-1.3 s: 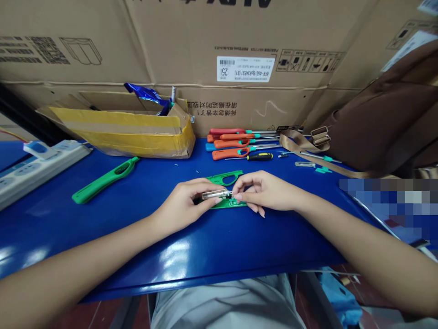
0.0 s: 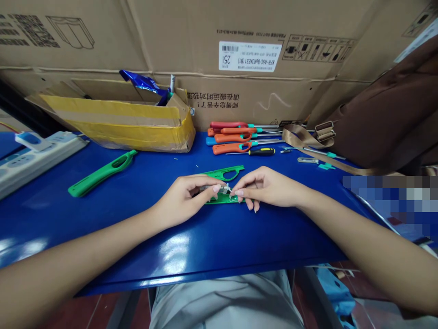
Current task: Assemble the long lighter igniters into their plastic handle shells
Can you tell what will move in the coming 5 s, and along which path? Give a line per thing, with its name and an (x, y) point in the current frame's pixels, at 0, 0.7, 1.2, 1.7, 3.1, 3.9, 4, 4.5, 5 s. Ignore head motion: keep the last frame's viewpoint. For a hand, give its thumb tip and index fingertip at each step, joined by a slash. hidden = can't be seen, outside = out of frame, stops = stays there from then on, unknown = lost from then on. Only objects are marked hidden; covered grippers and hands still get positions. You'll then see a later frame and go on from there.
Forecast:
left hand: (223, 189)/(228, 188) (222, 197)/(229, 187) (225, 201)/(231, 191) stops

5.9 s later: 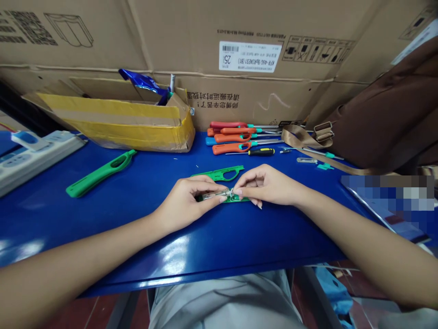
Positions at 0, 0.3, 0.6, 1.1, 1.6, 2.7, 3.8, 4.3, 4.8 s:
left hand: (226, 197)/(230, 190) (226, 197)/(228, 190) (226, 197)/(229, 191) (226, 198)/(230, 188) (224, 196)/(228, 188) (224, 196)/(228, 187) (219, 198)/(226, 194) stops
right hand: (232, 197)/(233, 195) (231, 195)/(233, 195) (230, 196)/(231, 196) (230, 196)/(233, 196) (233, 196)/(234, 195) (233, 193)/(231, 193) (240, 202)/(229, 191) stops

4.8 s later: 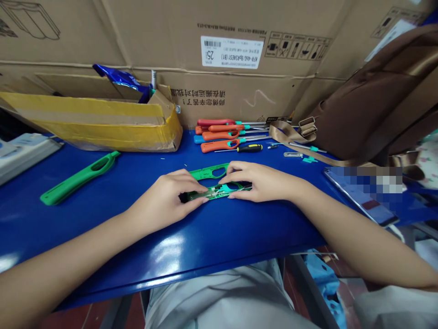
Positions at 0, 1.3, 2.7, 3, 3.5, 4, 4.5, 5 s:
clear fuel tank with igniter valve: (202, 195) (207, 195) (206, 196) (204, 193) (206, 194) (208, 188) stops
left hand: (209, 199)/(213, 194) (210, 200)/(215, 196) (209, 197)/(214, 195) (208, 196)/(213, 190) (207, 198)/(206, 195) (205, 193)/(208, 188) (204, 190)/(206, 187) (205, 191)/(209, 185)
right hand: (231, 197)/(219, 187) (222, 201)/(217, 192) (221, 199)/(217, 191) (225, 200)/(216, 187) (233, 192)/(226, 188) (224, 190)/(224, 191) (226, 192)/(225, 193) (223, 184)/(225, 190)

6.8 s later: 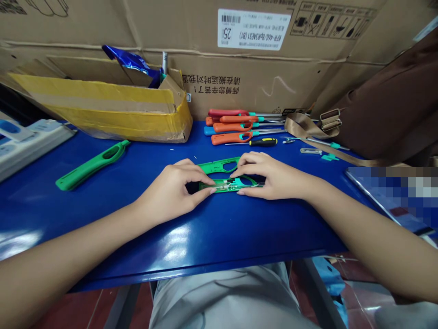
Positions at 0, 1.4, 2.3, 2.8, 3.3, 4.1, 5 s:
clear fuel tank with igniter valve: (215, 186) (215, 187) (216, 189) (217, 190) (221, 191) (221, 194) (223, 194)
left hand: (215, 189)/(218, 186) (214, 190)/(217, 188) (215, 190)/(218, 188) (215, 194)/(219, 189) (216, 195)/(222, 184) (220, 197)/(225, 193) (221, 202)/(235, 195)
right hand: (240, 194)/(232, 181) (240, 194)/(232, 183) (238, 197)/(230, 182) (233, 194)/(226, 184) (238, 195)/(233, 187) (239, 193)/(236, 189) (247, 190)/(242, 188)

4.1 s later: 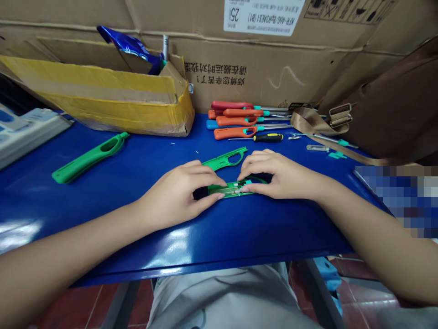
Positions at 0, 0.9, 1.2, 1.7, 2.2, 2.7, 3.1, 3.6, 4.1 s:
green handle shell half with trigger and nozzle: (235, 190) (237, 189) (236, 190) (233, 187) (231, 187) (231, 186) (229, 185) (225, 185) (225, 185)
left hand: (223, 194)/(228, 190) (223, 199)/(238, 192) (224, 199)/(236, 193) (215, 195)/(232, 185) (216, 195)/(237, 190) (217, 193)/(233, 188) (217, 193)/(231, 189) (210, 175)/(223, 170) (207, 167)/(219, 159)
right hand: (243, 190)/(239, 186) (251, 187)/(246, 185) (251, 189)/(246, 186) (257, 189)/(248, 186) (251, 186)/(244, 191) (262, 181)/(256, 185) (257, 188)/(257, 189) (256, 162)/(242, 159) (251, 162)/(251, 162)

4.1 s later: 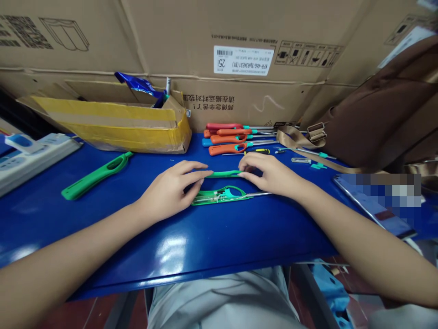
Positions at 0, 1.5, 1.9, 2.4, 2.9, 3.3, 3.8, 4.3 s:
green handle shell cover half: (218, 175) (218, 193) (216, 194) (216, 195) (216, 195) (216, 196) (218, 190) (218, 186)
left hand: (203, 181)/(214, 173) (205, 203)/(211, 192) (200, 203)/(211, 194) (202, 204)/(211, 196) (201, 204)/(209, 197) (201, 205)/(207, 197) (206, 200)/(204, 197) (207, 194)/(204, 192)
right hand: (241, 175)/(242, 175) (233, 203)/(228, 190) (229, 204)/(226, 189) (230, 203)/(227, 190) (229, 202)/(226, 190) (228, 203)/(226, 191) (232, 198)/(225, 191) (232, 194)/(227, 190)

